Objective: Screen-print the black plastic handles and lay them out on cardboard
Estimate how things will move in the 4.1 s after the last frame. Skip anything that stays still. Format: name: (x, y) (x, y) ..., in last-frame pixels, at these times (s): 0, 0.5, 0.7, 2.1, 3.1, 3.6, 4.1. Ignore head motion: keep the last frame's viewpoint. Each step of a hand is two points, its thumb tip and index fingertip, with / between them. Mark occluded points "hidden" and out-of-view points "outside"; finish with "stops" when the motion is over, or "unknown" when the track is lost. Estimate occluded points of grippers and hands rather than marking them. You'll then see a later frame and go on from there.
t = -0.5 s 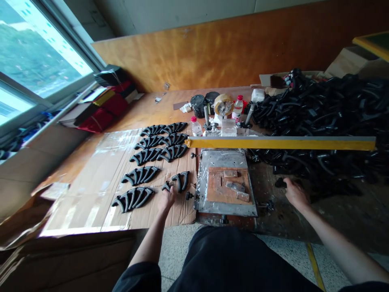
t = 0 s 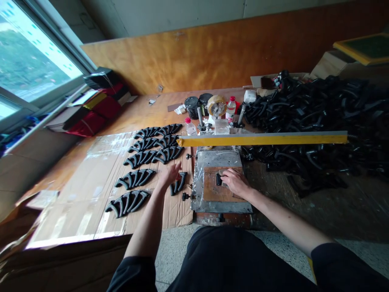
aluminium screen-printing frame: (246, 139) (237, 179) (231, 179) (250, 146) (248, 143) (252, 139) (237, 181)
small ink-covered squeegee: (222, 127) (222, 127) (222, 155) (221, 128) stops
black plastic handle: (224, 179) hidden hidden (227, 179) (164, 186) stops
black plastic handle: hidden hidden hidden hidden (263, 163) (223, 179) hidden
left hand: (181, 163)/(181, 168) (197, 173)/(201, 170) (205, 184)/(202, 176) (182, 144)/(198, 143) (172, 185)/(167, 189) (185, 148)/(193, 150) (200, 177)/(202, 172)

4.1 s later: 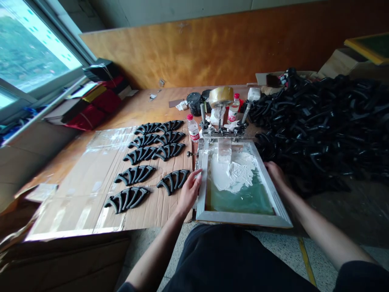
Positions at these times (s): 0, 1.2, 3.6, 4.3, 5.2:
aluminium screen-printing frame: (237, 180) (234, 181) (237, 179) (231, 179) (252, 135)
small ink-covered squeegee: (224, 150) (223, 155) (223, 150) (229, 181) (226, 127)
left hand: (201, 176)/(203, 172) (205, 180)/(202, 171) (200, 175)/(204, 172) (207, 184)/(203, 176) (189, 140)/(202, 140)
right hand: (260, 161)/(258, 158) (223, 161)/(217, 147) unknown

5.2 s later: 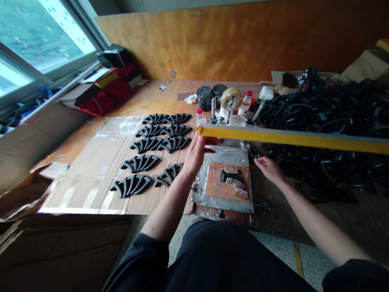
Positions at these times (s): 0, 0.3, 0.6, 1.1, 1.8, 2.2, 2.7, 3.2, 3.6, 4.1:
aluminium screen-printing frame: (264, 135) (247, 136) (247, 136) (247, 136) (247, 136) (247, 136) (247, 136) (247, 136) (260, 140) (241, 179)
black plastic handle: (187, 170) (187, 170) (187, 170) (187, 168) (183, 156) stops
black plastic handle: (180, 169) (180, 169) (180, 169) (180, 169) (177, 157) stops
black plastic handle: (174, 171) (174, 171) (174, 171) (173, 170) (172, 156) stops
black plastic handle: (168, 175) (168, 175) (168, 175) (166, 172) (166, 156) stops
black plastic handle: (162, 182) (162, 182) (162, 182) (160, 179) (160, 161) stops
black plastic handle: (232, 177) (230, 175) (230, 176) (230, 176) (230, 176) (229, 176) (198, 165) (176, 183) (180, 185) (180, 185)
black plastic handle: hidden hidden hidden hidden hidden hidden hidden (275, 163) (230, 175) hidden
left hand: (199, 133)/(211, 135) (201, 162)/(202, 159) (184, 180)/(178, 174) (185, 179)/(179, 174) (179, 167)/(173, 160) (210, 184)/(213, 186) (201, 170)/(202, 173) (181, 185)/(176, 191) (192, 138)/(196, 144) (206, 173)/(208, 169)
right hand: (248, 165)/(251, 168) (235, 178)/(238, 181) (235, 178)/(239, 180) (185, 179)/(185, 177) (191, 167)/(189, 165) (235, 176)/(234, 177) (252, 166)/(250, 169) (266, 166)/(270, 161) (230, 178)/(224, 176) (266, 165)/(265, 163)

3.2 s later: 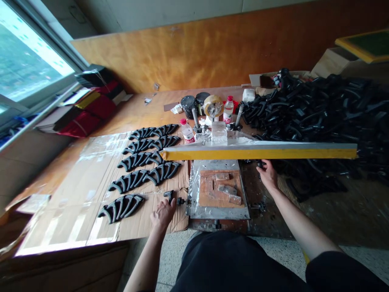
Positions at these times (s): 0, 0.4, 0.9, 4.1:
aluminium screen-printing frame: (240, 148) (240, 146) (232, 185) (232, 184)
black plastic handle: (261, 165) (220, 183) hidden (164, 207)
left hand: (174, 199)/(170, 206) (173, 153)/(180, 157) (193, 186)/(196, 180) (189, 182)/(196, 177)
right hand: (257, 166)/(260, 161) (222, 185)/(216, 184) (255, 167)/(254, 165) unknown

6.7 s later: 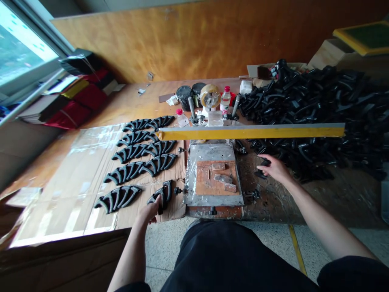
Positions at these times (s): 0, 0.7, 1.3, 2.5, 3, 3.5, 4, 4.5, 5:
aluminium screen-printing frame: (237, 131) (229, 172) (222, 172) (235, 130) (235, 130) (235, 130) (235, 129) (237, 145) (227, 172)
small ink-covered squeegee: (215, 119) (215, 119) (218, 181) (213, 121) stops
black plastic handle: (157, 200) (150, 199) stops
black plastic handle: (263, 168) hidden hidden (215, 171) (184, 187) (156, 201) (147, 201) stops
black plastic handle: hidden hidden hidden hidden (265, 152) (252, 162) (217, 171) (215, 174) hidden
left hand: (165, 193)/(160, 207) (187, 175)/(194, 172) (197, 184)/(194, 176) (207, 170)/(214, 174) unknown
right hand: (258, 168)/(258, 160) (251, 154)/(250, 155) (223, 177)/(217, 180) (218, 176)/(221, 176) (264, 155)/(266, 153) (249, 166)/(252, 161) (217, 173)/(221, 170) (216, 182)/(211, 173) unknown

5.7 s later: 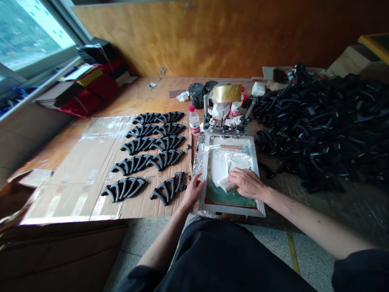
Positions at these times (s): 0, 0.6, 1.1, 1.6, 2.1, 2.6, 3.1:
aluminium screen-printing frame: (230, 174) (232, 176) (259, 132) (252, 127) stops
small ink-covered squeegee: (229, 183) (226, 148) (231, 115) stops
black plastic handle: (174, 185) (174, 185) (174, 185) (174, 185) (174, 185) (174, 185) (163, 179)
black plastic handle: (167, 190) (167, 190) (167, 190) (167, 190) (167, 190) (167, 190) (150, 182)
black plastic handle: (159, 195) (159, 195) (159, 195) (159, 195) (159, 195) (159, 195) (139, 187)
black plastic handle: hidden hidden (225, 172) (158, 195) (151, 197) (150, 197) (146, 193)
black plastic handle: hidden hidden hidden (252, 154) (243, 164) (230, 173) (230, 173)
left hand: (205, 180)/(202, 174) (203, 177)/(201, 171) (195, 140)/(203, 138) (171, 190)/(178, 194) (157, 192)/(158, 201) (176, 196)/(171, 188) (170, 190)/(168, 184)
right hand: (236, 180)/(232, 184) (227, 154)/(224, 141) (234, 169)/(238, 169) (250, 165)/(250, 162) (245, 166)/(242, 162) (205, 179)/(200, 178) (171, 182)/(180, 183)

